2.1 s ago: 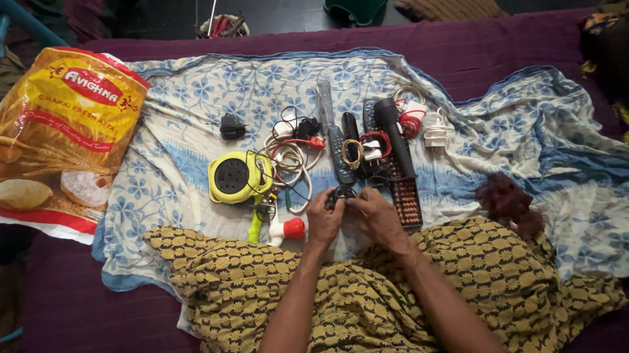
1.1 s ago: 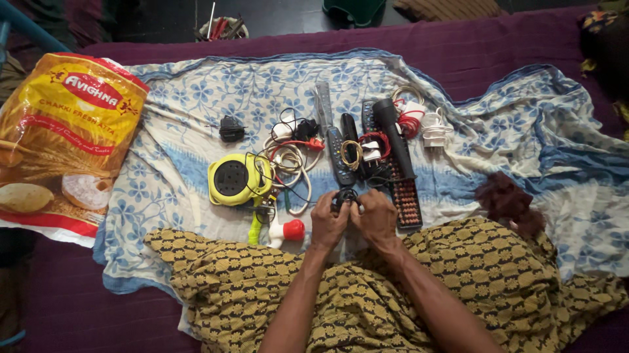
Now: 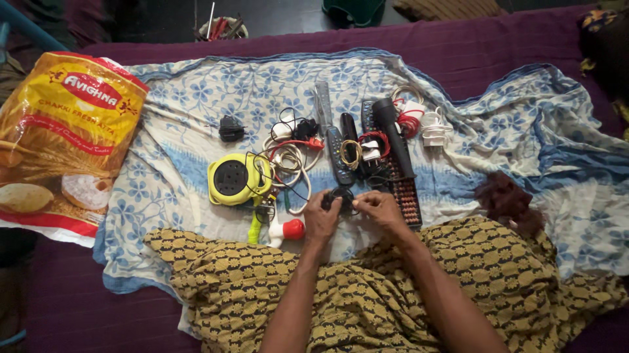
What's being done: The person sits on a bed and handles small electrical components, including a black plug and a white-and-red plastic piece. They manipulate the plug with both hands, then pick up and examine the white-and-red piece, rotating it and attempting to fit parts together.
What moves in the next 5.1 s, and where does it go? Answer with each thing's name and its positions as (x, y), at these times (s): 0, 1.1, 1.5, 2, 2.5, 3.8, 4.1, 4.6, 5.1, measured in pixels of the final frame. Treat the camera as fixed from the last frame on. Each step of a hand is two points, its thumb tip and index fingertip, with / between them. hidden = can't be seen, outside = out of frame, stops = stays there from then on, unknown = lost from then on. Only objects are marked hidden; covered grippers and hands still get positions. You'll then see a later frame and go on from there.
right hand: (357, 204)/(357, 207) (357, 205)/(356, 200) (358, 203)/(356, 201) (353, 202)/(359, 195) (355, 204)/(356, 200) (359, 197)/(357, 193) (362, 197)/(359, 193) (361, 197)/(356, 192) (358, 203)/(353, 202)

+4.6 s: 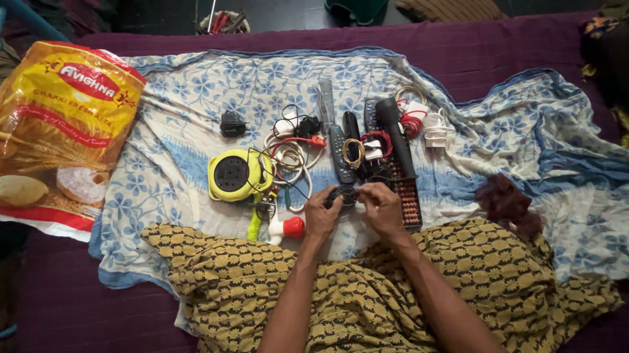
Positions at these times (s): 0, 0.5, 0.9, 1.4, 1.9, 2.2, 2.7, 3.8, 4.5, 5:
black plug with coiled cable: (342, 196) (341, 197) (342, 199) (344, 202) (346, 201) (347, 194) (349, 191) (350, 188) (379, 116) (345, 126)
left hand: (339, 197)/(336, 184) (341, 198)/(336, 185) (339, 200)/(337, 188) (344, 204)/(341, 191) (343, 201)/(340, 191) (342, 198)/(339, 189) (337, 191)/(339, 181) (340, 190)/(339, 178) (322, 179)/(336, 179) (317, 176)/(327, 172)
right hand: (360, 194)/(356, 190) (357, 200)/(353, 199) (356, 198)/(354, 199) (362, 201)/(360, 201) (363, 198)/(363, 192) (362, 193)/(361, 187) (357, 200)/(361, 182) (351, 200)/(359, 182) (380, 125)/(390, 112) (349, 128)/(357, 120)

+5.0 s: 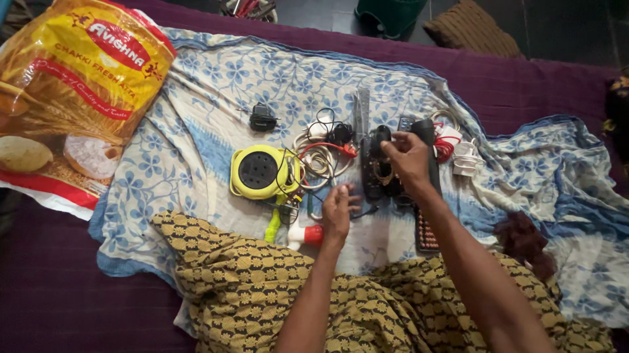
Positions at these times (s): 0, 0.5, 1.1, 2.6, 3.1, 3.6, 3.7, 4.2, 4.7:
black plug with coiled cable: (381, 140) (381, 140) (403, 131) (387, 133) stops
left hand: (343, 186)/(351, 183) (338, 183)/(343, 175) (340, 184)/(346, 176) (353, 223)/(352, 221) (353, 235)/(353, 228) (357, 239)/(356, 234) (359, 241)/(357, 237) (365, 249)/(360, 245) (366, 245)/(361, 243)
right hand: (384, 143)/(391, 136) (380, 142)/(391, 139) (408, 127)/(420, 124) (374, 229)/(375, 225) (377, 233)/(377, 229) (379, 234)/(379, 230) (378, 234)/(378, 231) (369, 262)/(372, 259) (375, 262)/(376, 260)

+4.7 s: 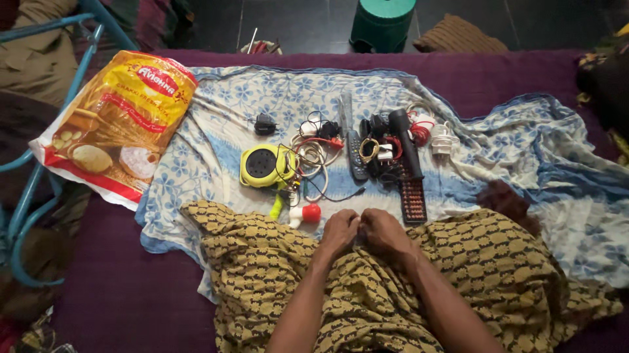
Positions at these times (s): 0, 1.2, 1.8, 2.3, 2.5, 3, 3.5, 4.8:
white plastic tap with red knob: (303, 214) (308, 208) (297, 198) (307, 199) (322, 200) (333, 173) (306, 172) (333, 197)
maroon cloth rag: (502, 198) (502, 198) (484, 198) (436, 207) (376, 218) (358, 193) (355, 206) (368, 198)
left hand: (359, 218)/(357, 218) (312, 212)/(308, 199) (278, 188)/(287, 175) (281, 187)/(301, 181) (299, 185)/(320, 186) (332, 184)/(329, 168) (308, 179)/(299, 169) (319, 189)/(323, 186)
right hand: (362, 224)/(364, 224) (399, 186)/(401, 187) (475, 207)/(487, 201) (451, 187)/(441, 193) (380, 206)/(385, 202) (347, 202)/(367, 171) (352, 219)/(352, 208) (371, 199)/(368, 199)

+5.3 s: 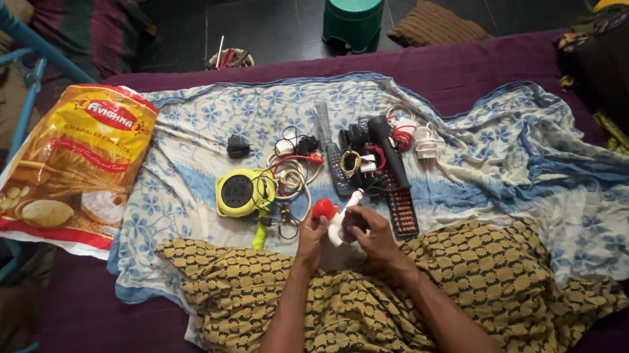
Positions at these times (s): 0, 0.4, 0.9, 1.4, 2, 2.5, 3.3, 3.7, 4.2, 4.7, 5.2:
white plastic tap with red knob: (334, 219) (338, 218) (346, 214) (343, 215) (346, 211) (336, 205) (338, 205) (340, 211) (338, 209) (337, 210) (342, 208)
maroon cloth rag: (353, 224) (365, 216) (364, 220) (368, 210) (372, 209) (364, 209) (349, 209) (364, 193) (361, 193) (365, 202) (370, 202)
left hand: (325, 214)/(327, 202) (327, 216)/(331, 203) (342, 230)/(342, 208) (326, 216)/(339, 208) (337, 218)/(345, 207) (328, 210)/(335, 199) (330, 211)/(339, 202) (334, 212)/(342, 201) (317, 205)/(336, 202) (312, 205)/(333, 204) (320, 205)/(336, 202)
right hand: (354, 227)/(350, 210) (363, 210)/(366, 202) (354, 218)/(356, 214) (361, 208)/(361, 197) (372, 203)/(369, 196) (350, 215)/(338, 196) (346, 206)/(344, 199) (360, 192)/(358, 184) (363, 195)/(358, 181) (361, 194)/(363, 189) (364, 192)/(361, 188)

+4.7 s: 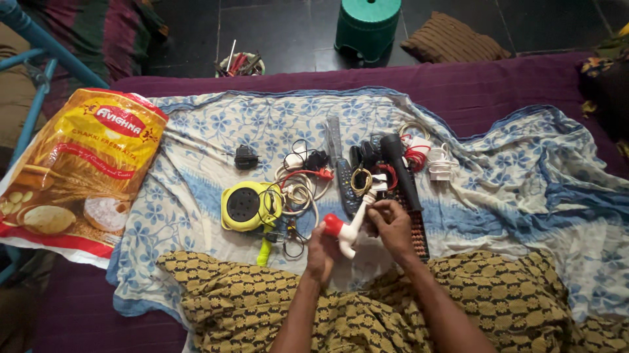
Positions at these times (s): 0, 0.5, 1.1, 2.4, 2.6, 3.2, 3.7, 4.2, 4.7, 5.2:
maroon cloth rag: (375, 220) (381, 221) (365, 224) (365, 225) (362, 228) (370, 221) (373, 217) (375, 218) (363, 228) (362, 231)
left hand: (321, 222)/(342, 222) (329, 223)/(345, 219) (330, 223)/(335, 213) (346, 234)/(339, 215) (347, 234)/(339, 215) (342, 232)/(335, 213) (341, 231)/(335, 213) (341, 230)/(334, 211) (345, 235)/(339, 217) (343, 234)/(340, 216)
right hand: (371, 211)/(373, 207) (374, 210)/(371, 205) (357, 228)/(352, 222) (361, 223)/(361, 218) (359, 226)/(354, 218) (367, 219)/(366, 209) (370, 217)/(367, 207) (370, 218)/(369, 207) (359, 227)/(356, 219) (357, 227)/(355, 218)

